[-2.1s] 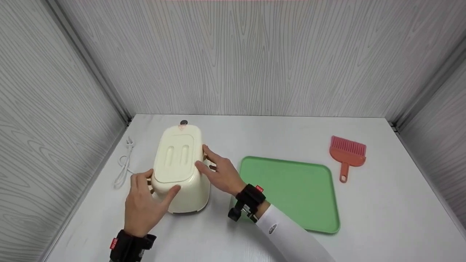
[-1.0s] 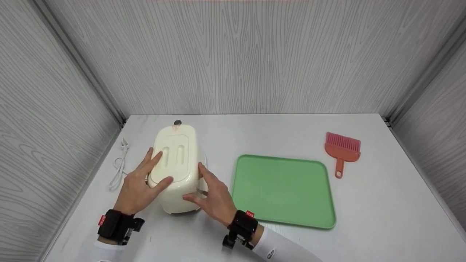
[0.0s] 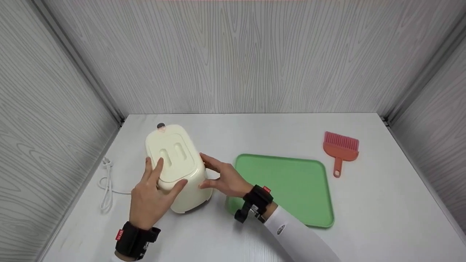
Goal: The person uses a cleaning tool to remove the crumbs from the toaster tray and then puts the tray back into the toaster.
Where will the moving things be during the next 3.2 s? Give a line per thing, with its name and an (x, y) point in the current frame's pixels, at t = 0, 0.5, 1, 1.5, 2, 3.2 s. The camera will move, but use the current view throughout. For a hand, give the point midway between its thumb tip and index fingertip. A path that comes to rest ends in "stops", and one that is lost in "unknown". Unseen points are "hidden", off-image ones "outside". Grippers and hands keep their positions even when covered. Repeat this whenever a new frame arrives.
left hand: (171, 166) (174, 166) (182, 170) (187, 182) stops
right hand: (195, 165) (198, 163) (206, 174) (206, 193) (196, 197) (197, 198)

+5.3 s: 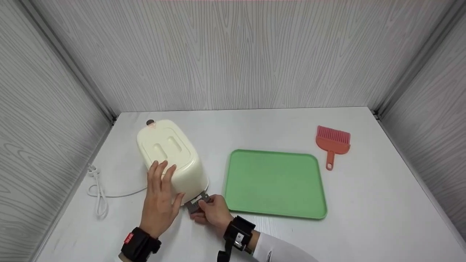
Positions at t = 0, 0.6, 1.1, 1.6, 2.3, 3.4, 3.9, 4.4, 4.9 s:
metal crumb tray with gray handle: (197, 202) (198, 204) (199, 205) (200, 207) (203, 209) (204, 211) (205, 212) (208, 215) (211, 217)
right hand: (197, 199) (200, 202) (203, 206) (204, 210) (209, 215) (215, 221) (218, 223) (221, 228) (226, 233)

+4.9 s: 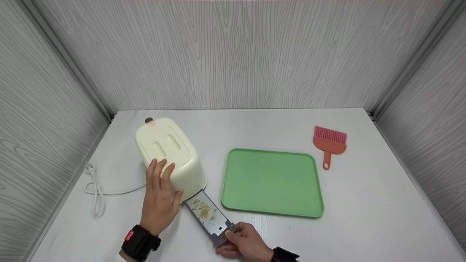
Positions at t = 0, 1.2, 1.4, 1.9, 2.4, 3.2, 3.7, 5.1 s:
metal crumb tray with gray handle: (209, 215) (226, 209) (231, 208) (244, 202) (256, 196) (269, 181) (265, 181) (260, 180)
left hand: (174, 174) (175, 175) (175, 174) (175, 174) (183, 176) (225, 190) (242, 192) (257, 197)
right hand: (224, 231) (241, 227) (245, 225) (257, 218) (269, 212) (277, 199) (275, 199) (269, 199)

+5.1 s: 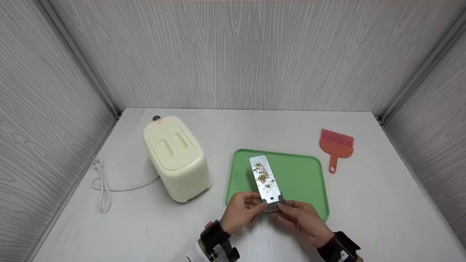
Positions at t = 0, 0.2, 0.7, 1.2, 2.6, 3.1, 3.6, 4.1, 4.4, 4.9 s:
left hand: (262, 198) (262, 198) (261, 198) (262, 196) (253, 192) stops
right hand: (274, 201) (275, 201) (278, 198) (275, 199) (323, 154) (328, 156) (330, 160) (339, 159) (339, 157) (343, 151)

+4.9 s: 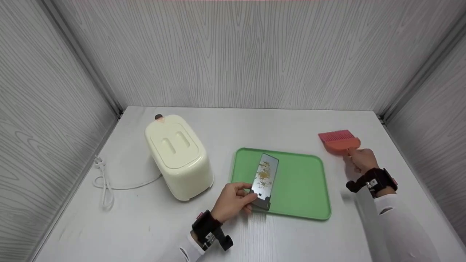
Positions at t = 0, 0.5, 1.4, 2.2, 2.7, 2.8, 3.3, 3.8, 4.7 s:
metal crumb tray with gray handle: (264, 180) (263, 180) (264, 181) (261, 191) (259, 198) (259, 198) (258, 191) (259, 188) (256, 192)
orange hand brush with pink bristles: (340, 143) (337, 135) (310, 141) (276, 163) (274, 171) (274, 172) (280, 172) (283, 165) (278, 177)
right hand: (345, 150) (346, 143) (325, 147) (292, 162) (288, 169) (289, 170) (296, 170) (298, 164) (291, 174)

